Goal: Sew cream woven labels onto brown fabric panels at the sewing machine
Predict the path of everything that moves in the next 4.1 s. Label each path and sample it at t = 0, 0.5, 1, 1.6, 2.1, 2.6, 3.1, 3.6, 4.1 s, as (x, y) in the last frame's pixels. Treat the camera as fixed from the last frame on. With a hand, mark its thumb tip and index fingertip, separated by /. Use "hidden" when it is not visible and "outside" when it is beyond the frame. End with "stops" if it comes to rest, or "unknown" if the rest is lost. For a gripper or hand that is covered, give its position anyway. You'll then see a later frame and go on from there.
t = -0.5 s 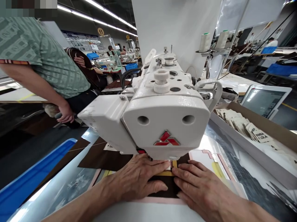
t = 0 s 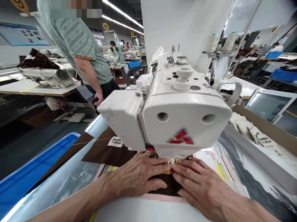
brown fabric panel: (169, 184) (169, 183) (171, 183) (179, 180) (181, 183) (180, 169) (180, 173) (185, 187) (182, 183)
cream woven label: (170, 162) (170, 163) (170, 161) (167, 163) (168, 163) (171, 162) (174, 162) (178, 161) (178, 161)
left hand: (166, 184)/(174, 169) (165, 186)/(175, 165) (165, 186)/(174, 166) (161, 186)/(174, 166) (161, 184)/(175, 166) (165, 174)/(168, 160) (162, 175)/(167, 158) (144, 170)/(149, 153) (160, 180)/(164, 173)
right hand: (179, 189)/(173, 178) (173, 188)/(172, 178) (175, 189)/(172, 174) (217, 199)/(205, 186) (220, 196)/(209, 184) (222, 198)/(213, 185) (219, 197)/(212, 187) (221, 199)/(210, 189) (205, 186)/(198, 177)

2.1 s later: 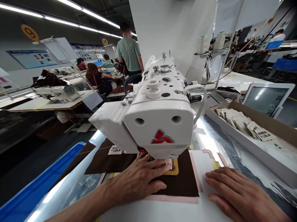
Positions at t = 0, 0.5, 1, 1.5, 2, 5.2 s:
brown fabric panel: (174, 182) (173, 169) (172, 172) (175, 184) (174, 181) (109, 154)
cream woven label: (166, 165) (149, 158) (133, 152) (118, 147) stops
left hand: (161, 185)/(172, 167) (164, 175)/(167, 162) (160, 176)/(164, 160) (143, 173)/(147, 157) (158, 182)/(162, 174) unknown
right hand: (214, 193)/(205, 182) (214, 195)/(208, 183) (215, 195)/(208, 185) (216, 197)/(206, 187) (200, 185)/(195, 176) (262, 215)/(258, 221)

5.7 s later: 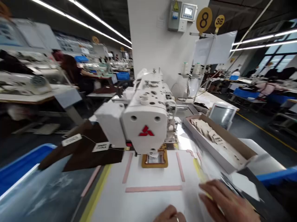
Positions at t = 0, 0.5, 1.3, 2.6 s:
thin translucent sheet: (197, 191) (160, 191) (150, 175) (151, 168)
right hand: (203, 194)/(196, 187) (160, 188)/(171, 195) (158, 195)/(151, 182) (158, 194)/(154, 174)

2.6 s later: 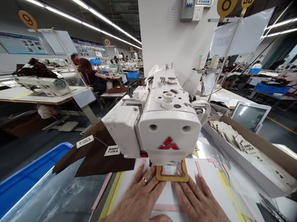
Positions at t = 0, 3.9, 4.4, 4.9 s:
brown fabric panel: hidden outside (146, 189) (164, 204)
left hand: (168, 218)/(170, 175) (162, 214)/(161, 220) (145, 213)/(127, 217) (139, 182)/(129, 197)
right hand: (180, 212)/(173, 186) (198, 197)/(203, 204) unknown

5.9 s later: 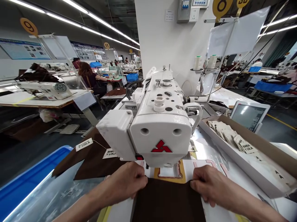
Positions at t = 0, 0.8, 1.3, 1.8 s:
brown fabric panel: (169, 202) (168, 202) (170, 201) (172, 193)
left hand: (144, 181)/(133, 190) (144, 189)/(130, 195) (145, 182)/(132, 192) (144, 168)/(141, 178)
right hand: (195, 186)/(202, 193) (196, 189)/(202, 194) (195, 183)/(203, 190) (195, 164)/(196, 167)

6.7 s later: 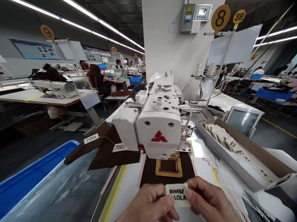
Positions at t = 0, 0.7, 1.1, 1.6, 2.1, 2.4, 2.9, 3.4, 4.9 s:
brown fabric panel: (167, 175) (167, 175) (162, 172) (165, 174) (165, 174) (166, 176) (160, 173) (157, 174) (161, 173)
cream woven label: (177, 195) (170, 172) (169, 166) (168, 166) (168, 166) (167, 166) (163, 165) stops
left hand: (177, 199)/(175, 214) (163, 172)/(161, 183) (154, 178)/(160, 175) (160, 183)/(164, 171) (159, 182)/(165, 172) (162, 182)/(165, 171) (161, 186)/(166, 171) (154, 185)/(163, 169) (162, 186)/(165, 170)
right hand: (184, 189)/(184, 200) (173, 163)/(178, 176) (173, 159)/(175, 168) (173, 159)/(176, 169) (172, 158)/(174, 168) (174, 162)/(170, 163) (164, 177)/(162, 169) (162, 181)/(162, 170) (166, 181)/(162, 170)

